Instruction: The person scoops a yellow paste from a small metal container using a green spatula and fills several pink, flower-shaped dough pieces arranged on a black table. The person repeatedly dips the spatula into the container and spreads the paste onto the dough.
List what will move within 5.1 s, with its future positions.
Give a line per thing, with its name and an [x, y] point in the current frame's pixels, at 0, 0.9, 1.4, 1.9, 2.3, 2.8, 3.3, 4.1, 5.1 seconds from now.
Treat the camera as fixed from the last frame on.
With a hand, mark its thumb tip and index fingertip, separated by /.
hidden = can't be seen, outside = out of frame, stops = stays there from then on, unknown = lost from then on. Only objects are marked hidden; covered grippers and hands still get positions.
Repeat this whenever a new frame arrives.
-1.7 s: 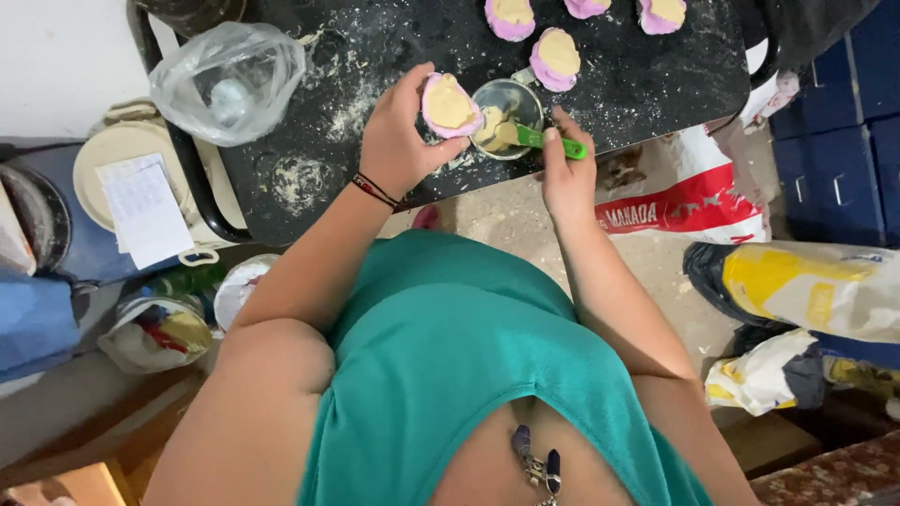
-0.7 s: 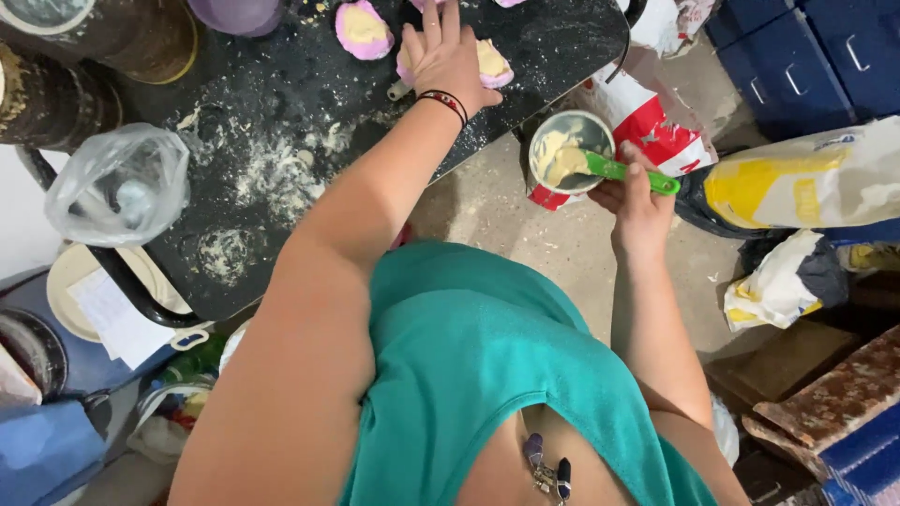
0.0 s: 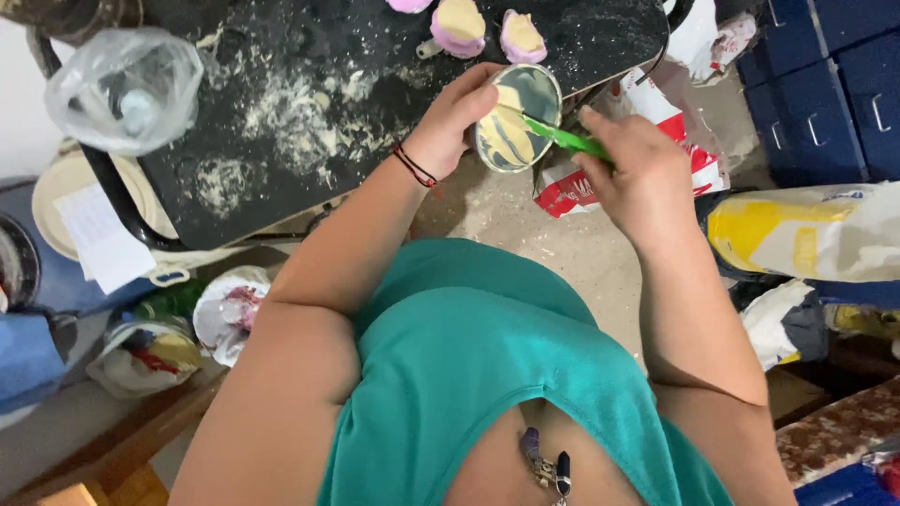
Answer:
small metal cup: [516, 117] [516, 134] [452, 102] [392, 66] [456, 61] [495, 21] [528, 15] [521, 22] outside
green spatula: [560, 136] [545, 152] [516, 97] [486, 78] [501, 14] [492, 73] [517, 57] [532, 58] [517, 86]
left hand: [496, 96]/[517, 84] [487, 99]/[520, 95] [407, 48]/[479, 55] [382, 57]/outside [429, 31]/outside outside outside outside outside
right hand: [578, 156]/[585, 113] [577, 162]/[569, 175] [531, 114]/[541, 91] [517, 105]/[516, 75] outside [552, 122]/[521, 74] [597, 86]/[550, 56] [600, 86]/[555, 52] [530, 116]/[510, 117]

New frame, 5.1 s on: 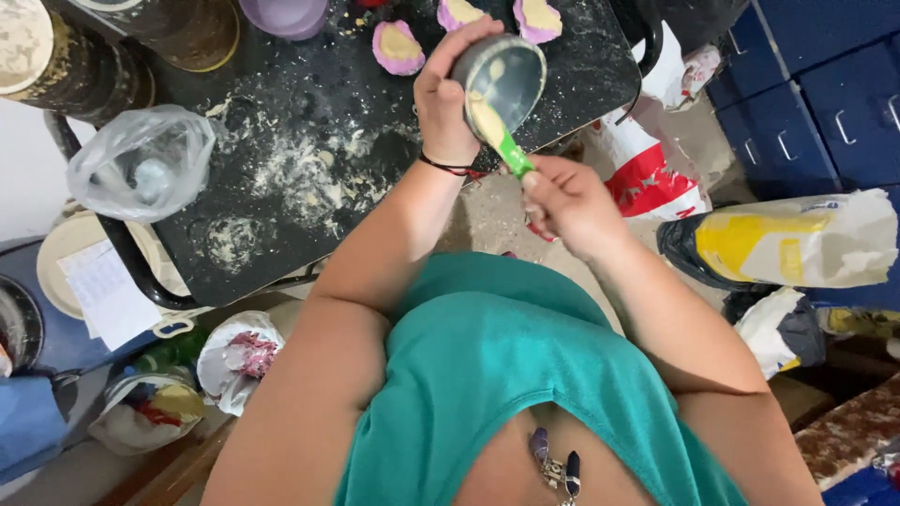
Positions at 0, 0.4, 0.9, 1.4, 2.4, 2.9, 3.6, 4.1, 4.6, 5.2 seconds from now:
small metal cup: [499, 86] [504, 89] [498, 94] [457, 84] [435, 152] stops
green spatula: [512, 152] [541, 119] [542, 101] [502, 147] [537, 95] [539, 81] [551, 85] [554, 89] [547, 89] [543, 71]
left hand: [448, 93]/[490, 30] [462, 49]/[477, 63] [494, 79]/[493, 43] [434, 77]/[433, 37] [391, 142]/[414, 119] [390, 140]/[414, 117] [394, 140]/[417, 115] [390, 138]/[418, 113] stops
right hand: [526, 177]/[507, 177] [583, 120]/[560, 108] [564, 126]/[571, 93] [523, 164]/[502, 172] [573, 120]/[558, 99] [571, 101]/[558, 94] [589, 107]/[573, 85] [599, 110]/[575, 78] [593, 110]/[572, 91] [584, 100]/[563, 66]

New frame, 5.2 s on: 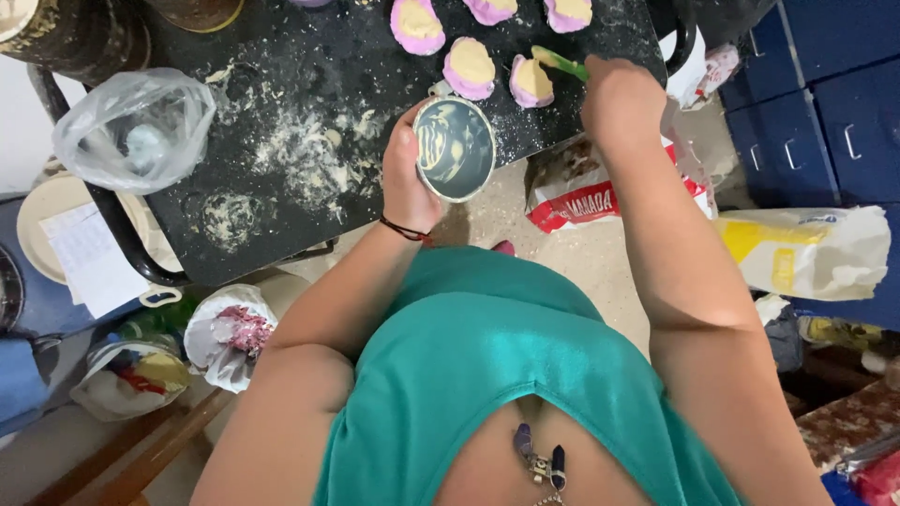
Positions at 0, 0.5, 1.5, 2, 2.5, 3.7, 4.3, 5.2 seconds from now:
small metal cup: [454, 148] [453, 147] [515, 125] [519, 117] [501, 91] [433, 99] [500, 145] [509, 111]
green spatula: [570, 66] [564, 83] [539, 135] [582, 100] [517, 180] [554, 92] [505, 107] [499, 160]
left hand: [406, 132]/[434, 106] [404, 131]/[434, 105] [484, 85]/[525, 75] [520, 108]/[523, 61] [480, 141]/[490, 45] [371, 91]/[407, 71] [482, 86]/[508, 101] [474, 52]/[509, 51]
right hand: [609, 101]/[590, 62] [593, 100]/[584, 89] [558, 147]/[561, 176] [620, 110]/[616, 89] [538, 196]/[509, 199] [581, 114]/[579, 93] [537, 73]/[513, 84] [547, 190]/[523, 162]

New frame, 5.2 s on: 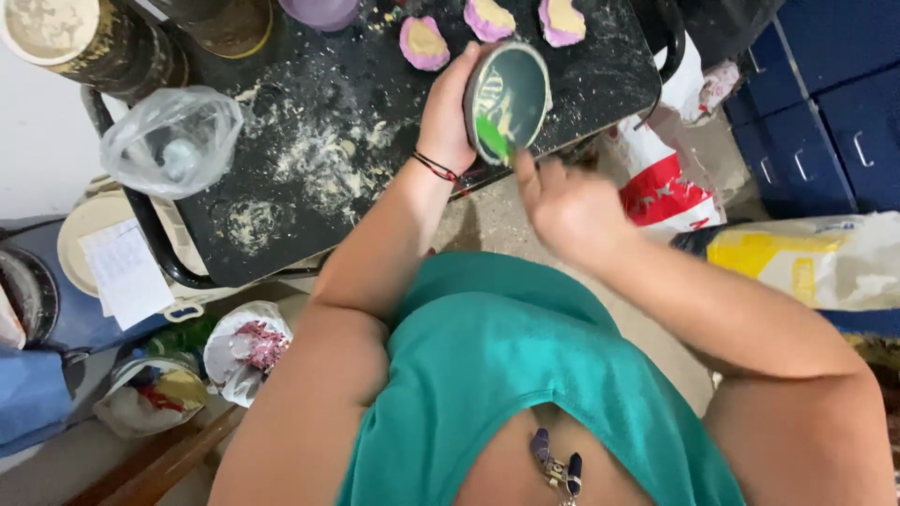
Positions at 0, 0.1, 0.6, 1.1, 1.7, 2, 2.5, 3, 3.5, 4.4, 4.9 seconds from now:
small metal cup: [508, 103] [514, 103] [509, 98] [512, 90] [519, 93] [492, 91] [512, 106] [501, 95] [436, 117] [496, 117] [518, 128]
green spatula: [499, 145] [515, 133] [516, 127] [525, 118] [550, 98] [580, 128] [588, 156] [512, 168] [547, 99] [541, 84] [588, 104]
left hand: [473, 49]/[505, 50] [482, 55]/[513, 49] [480, 50]/[508, 42] [475, 55]/[505, 40] [473, 48]/[499, 65] [455, 51]/[489, 51] [493, 66]/[509, 56] [460, 85]/[484, 45] [380, 101]/[415, 82] [451, 82]/[487, 75] [476, 67]/[537, 91]
right hand: [545, 172]/[520, 144] [592, 154]/[552, 144] [571, 143]/[547, 140] [542, 147]/[547, 125] [602, 115]/[569, 90] [614, 141]/[606, 123] [608, 167]/[603, 169] [525, 189]/[536, 212] [564, 122]/[566, 96] [563, 117]/[561, 85] [608, 109]/[604, 90]

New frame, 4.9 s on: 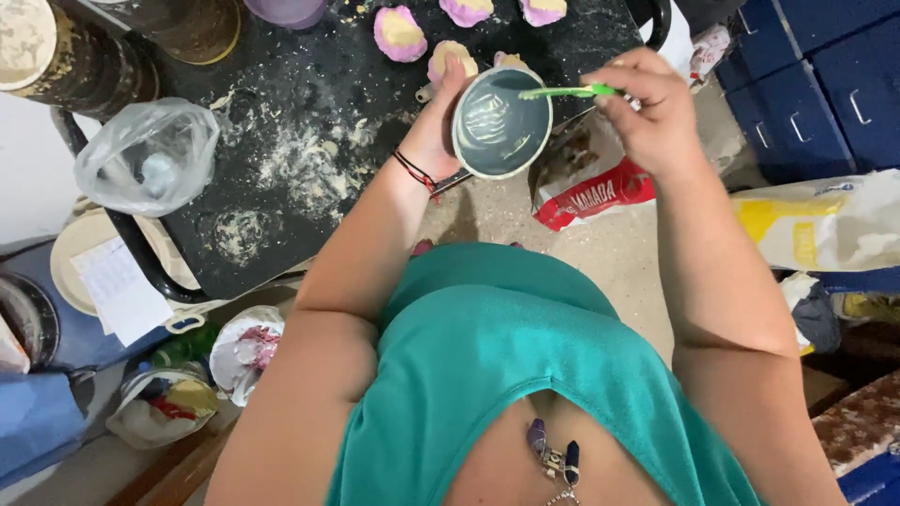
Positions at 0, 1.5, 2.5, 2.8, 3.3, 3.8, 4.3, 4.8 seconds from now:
small metal cup: [502, 122] [504, 100] [524, 78] [525, 80] [535, 97] [578, 103] [655, 86] [655, 84]
green spatula: [574, 91] [523, 139] [571, 136] [621, 89] [611, 104] [642, 140] [676, 128] [809, 102]
left hand: [454, 63]/[520, 82] [476, 93]/[482, 46] [476, 70]/[508, 16] [473, 42]/[517, 35] [499, 48]/[521, 65] [557, 55]/[575, 71] [655, 75]/[668, 39] [625, 60]/[639, 40]
right hand: [595, 95]/[589, 76] [525, 179]/[532, 148] [572, 171]/[560, 172] [621, 121]/[614, 103] [638, 129]/[607, 113] [630, 167]/[638, 209] [647, 177]/[653, 163] [735, 165]/[719, 191]

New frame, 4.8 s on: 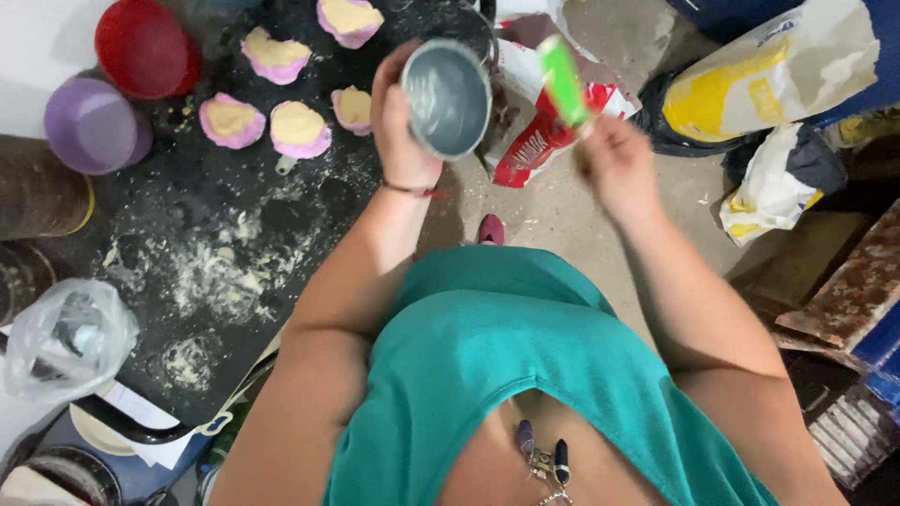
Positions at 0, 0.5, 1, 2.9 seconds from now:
small metal cup: [444, 98] [422, 164] [363, 199] [157, 364]
green spatula: [567, 87] outside [445, 102] [150, 354]
left hand: [398, 92]/[413, 54] [380, 161]/[386, 136] [318, 206]/[332, 178] [247, 391]/[279, 269]
right hand: [582, 125]/[581, 154] [575, 37]/[578, 14] [481, 116]/[476, 124] [538, 233]/[452, 172]

